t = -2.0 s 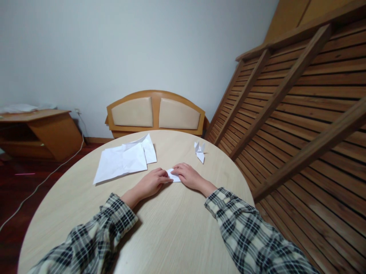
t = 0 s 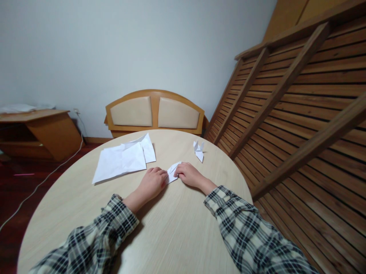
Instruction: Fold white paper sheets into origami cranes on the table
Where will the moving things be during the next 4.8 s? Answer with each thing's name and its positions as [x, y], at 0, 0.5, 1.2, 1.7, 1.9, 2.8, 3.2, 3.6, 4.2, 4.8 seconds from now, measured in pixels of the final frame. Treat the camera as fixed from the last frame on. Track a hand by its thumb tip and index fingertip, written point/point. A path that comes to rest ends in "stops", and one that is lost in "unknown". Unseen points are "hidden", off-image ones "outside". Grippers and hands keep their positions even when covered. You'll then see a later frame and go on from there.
right hand: [178, 174]/[174, 178] [178, 176]/[171, 179] [173, 180]/[172, 179] [173, 176]/[174, 178] [174, 175]/[175, 178] [176, 175]/[173, 177] [175, 178]/[173, 177] stops

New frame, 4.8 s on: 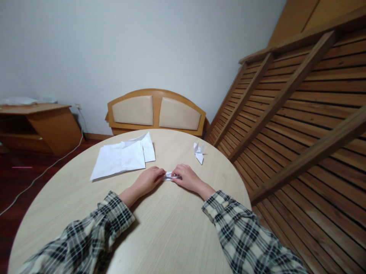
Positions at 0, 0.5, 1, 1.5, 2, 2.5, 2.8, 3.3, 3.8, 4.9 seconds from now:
left hand: [163, 177]/[165, 177] [163, 176]/[164, 178] [163, 173]/[165, 175] [164, 171]/[166, 173] [163, 172]/[166, 170] [163, 172]/[165, 174] [162, 174]/[166, 175] [166, 181]/[166, 176] [160, 175]/[164, 175] [164, 174]/[162, 174]
right hand: [172, 180]/[172, 177] [172, 176]/[172, 177] [172, 172]/[171, 174] [172, 172]/[171, 173] [171, 172]/[171, 173] [171, 172]/[172, 172] [174, 173]/[175, 173] [170, 177]/[170, 175] [175, 175]/[172, 175] [175, 172]/[173, 171]

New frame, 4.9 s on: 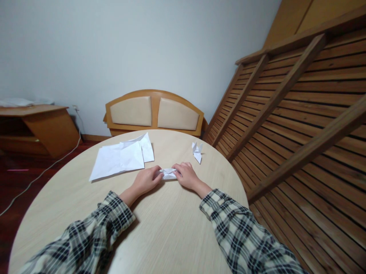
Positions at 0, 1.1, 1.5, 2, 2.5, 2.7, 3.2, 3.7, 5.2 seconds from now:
left hand: [163, 174]/[161, 174] [157, 170]/[150, 172] [162, 174]/[164, 173] [165, 179]/[167, 179] [165, 180]/[166, 179] [165, 179]/[166, 178] [165, 180]/[166, 179] [165, 179]/[165, 179] [160, 174]/[163, 174]
right hand: [174, 172]/[172, 170] [171, 175]/[176, 175] [171, 174]/[177, 175] [172, 174]/[177, 174] [180, 169]/[184, 174] [183, 169]/[187, 173] [173, 176]/[168, 176] [171, 179]/[168, 178] [173, 173]/[171, 174]

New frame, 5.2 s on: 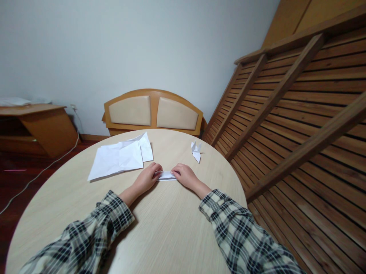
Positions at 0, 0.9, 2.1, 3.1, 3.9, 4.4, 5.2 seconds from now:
left hand: [159, 174]/[162, 174] [162, 174]/[163, 174] [163, 177]/[163, 175] [163, 178]/[163, 174] [158, 176]/[162, 174] [147, 175]/[155, 174] [164, 179]/[167, 177]

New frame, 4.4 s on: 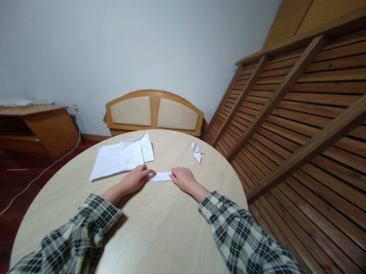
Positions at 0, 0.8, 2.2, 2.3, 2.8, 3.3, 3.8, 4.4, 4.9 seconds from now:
left hand: [148, 175]/[156, 175] [164, 179]/[168, 177] [166, 177]/[168, 177] [166, 178]/[168, 176] [162, 177]/[167, 176] [161, 179]/[168, 177] [162, 180]/[167, 178] [164, 178]/[166, 177] [167, 173]/[165, 177]
right hand: [170, 175]/[173, 176] [170, 174]/[173, 176] [182, 167]/[184, 172] [180, 168]/[184, 173] [177, 172]/[182, 178] [176, 178]/[173, 178] [174, 178]/[172, 177] [176, 177]/[173, 177] [173, 173]/[174, 177]

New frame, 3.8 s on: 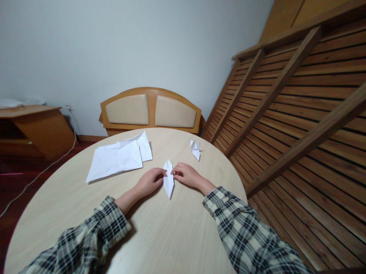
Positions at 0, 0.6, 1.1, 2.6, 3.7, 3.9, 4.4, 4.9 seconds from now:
left hand: [162, 179]/[167, 177] [163, 177]/[166, 176] [166, 172]/[164, 176] [165, 172]/[166, 171] [163, 173]/[167, 173] [162, 173]/[167, 174] [168, 173]/[163, 175] [163, 174]/[163, 175]

